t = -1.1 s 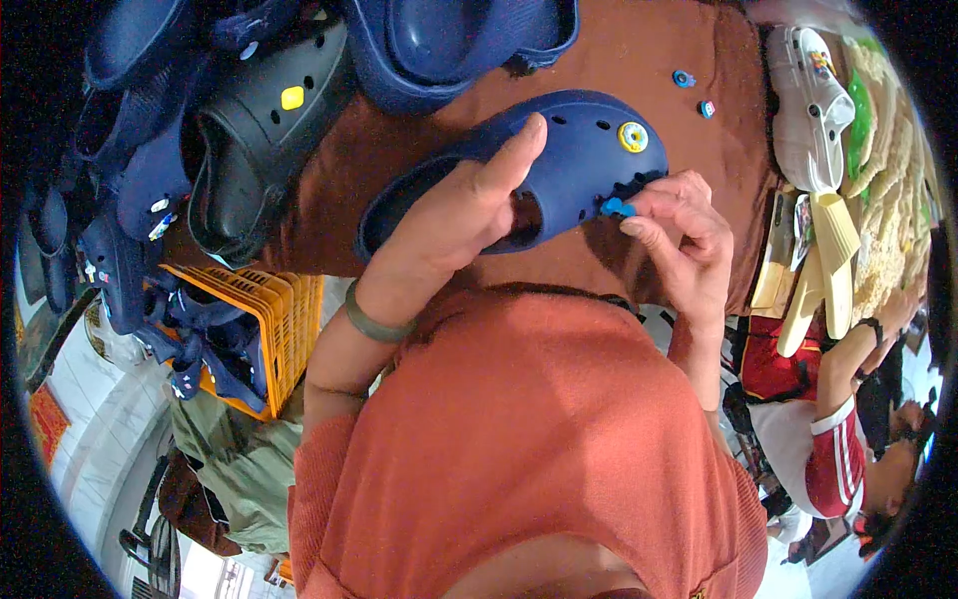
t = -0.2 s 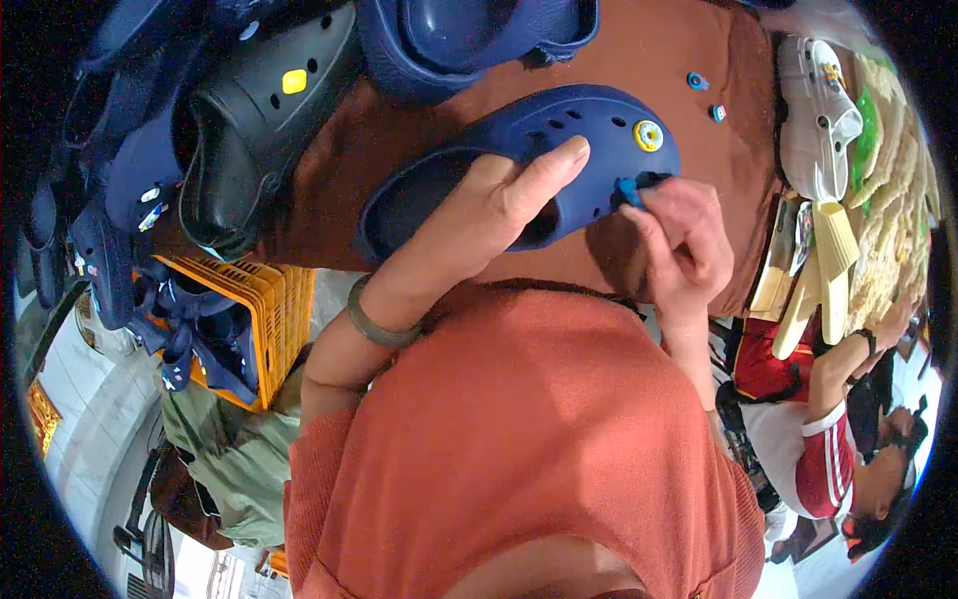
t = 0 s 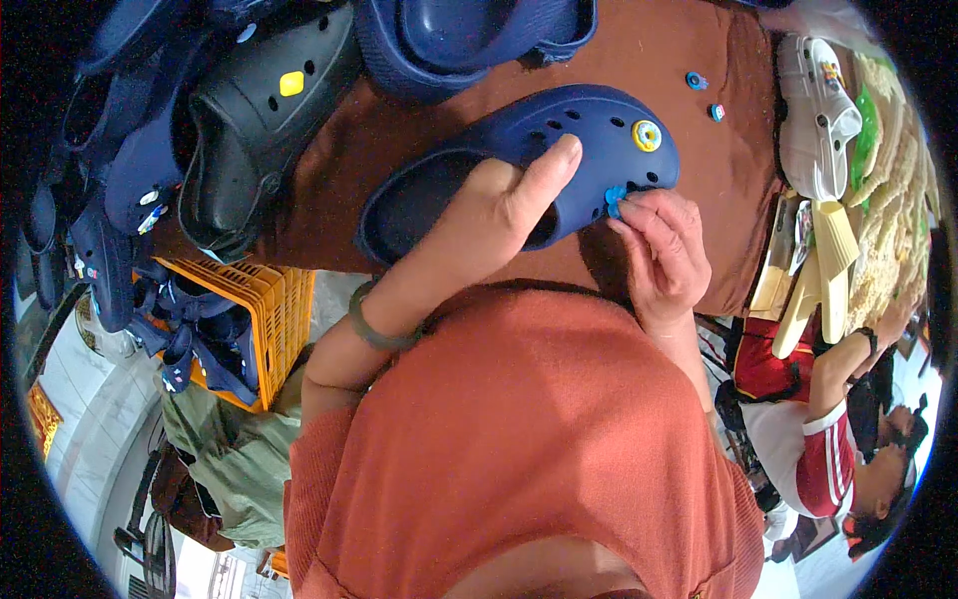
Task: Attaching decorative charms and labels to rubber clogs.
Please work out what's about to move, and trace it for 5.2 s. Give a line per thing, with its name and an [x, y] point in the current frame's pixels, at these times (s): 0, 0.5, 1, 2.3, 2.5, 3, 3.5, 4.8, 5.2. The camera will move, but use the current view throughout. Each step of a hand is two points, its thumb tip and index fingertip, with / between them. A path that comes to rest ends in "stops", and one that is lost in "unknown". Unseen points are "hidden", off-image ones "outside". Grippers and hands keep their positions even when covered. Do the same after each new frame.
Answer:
navy blue rubber clog with yellow ring charm: [524, 168] [527, 169] [525, 165] [517, 163] [519, 164] [521, 162] [538, 198] [511, 208] [515, 202]
blue flower charm: [615, 198] [611, 196] [606, 191] [607, 195] [604, 203] [604, 202] [615, 260] [619, 273] [621, 270]
swirl lollipop charm with pink bow: [696, 81] [696, 81] [696, 81] [696, 81] [696, 81] [696, 81] [690, 75] [575, 191] [579, 187]
left hand: [575, 166]/[584, 183] [584, 233]/[553, 246] [592, 230]/[548, 234] [592, 217]/[551, 221] [595, 219]/[557, 220] [589, 213]/[534, 237] [591, 243]/[562, 251] [589, 269]/[547, 274] [587, 264]/[550, 266]
right hand: [610, 223]/[626, 209] [635, 252]/[616, 202] [631, 260]/[608, 205] [626, 204]/[640, 182] [623, 223]/[620, 194] [608, 219]/[618, 184] [702, 86]/[700, 66] [617, 222]/[598, 187] [616, 245]/[586, 194]

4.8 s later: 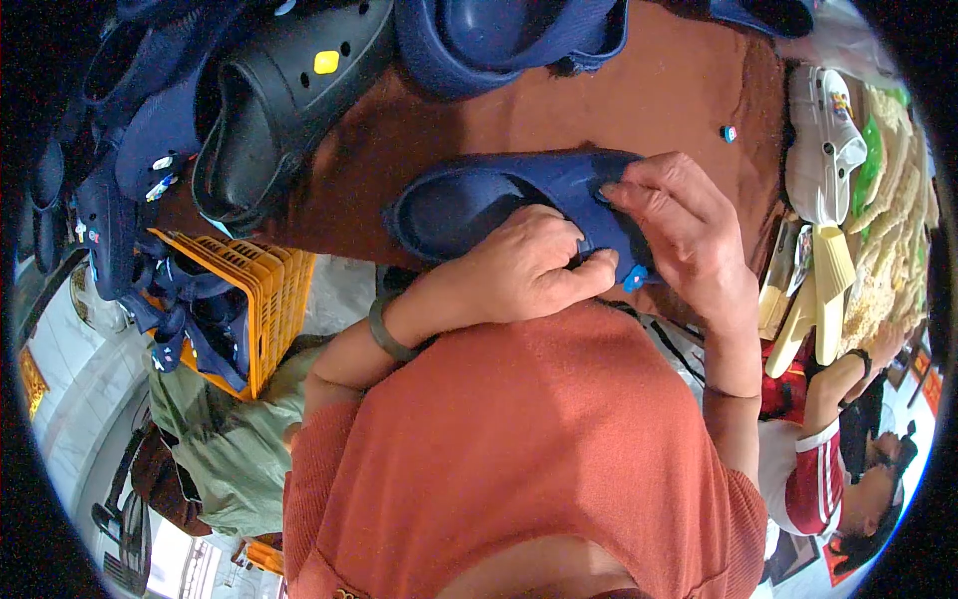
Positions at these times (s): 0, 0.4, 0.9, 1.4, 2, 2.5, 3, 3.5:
navy blue rubber clog with yellow ring charm: [536, 207] [539, 201] [557, 202] [556, 200] [559, 199] [557, 199] [554, 203] [613, 151]
blue flower charm: [635, 277] [636, 275] [637, 270] [633, 268] [634, 268] [638, 269] [635, 272] [673, 188]
swirl lollipop charm with pink bow: [605, 193] [607, 191] [610, 188] [607, 186] [608, 187] [611, 187] [605, 192] [622, 121]
small blue, pink and white charm: [729, 133] [729, 133] [729, 133] [708, 137] [678, 143] [633, 171] [627, 171] [654, 106]
left hand: [607, 271]/[565, 274] [605, 267]/[568, 267] [602, 260]/[567, 263] [599, 248]/[560, 257] [600, 247]/[554, 255] [599, 260]/[582, 257] [599, 262]/[572, 258] [641, 180]/[619, 171]
right hand: [636, 228]/[622, 193] [634, 249]/[610, 199] [731, 138]/[735, 118] [738, 140]/[736, 128] [678, 154]/[675, 136] [661, 215]/[644, 180] [659, 226]/[631, 183] [727, 110]/[689, 96]

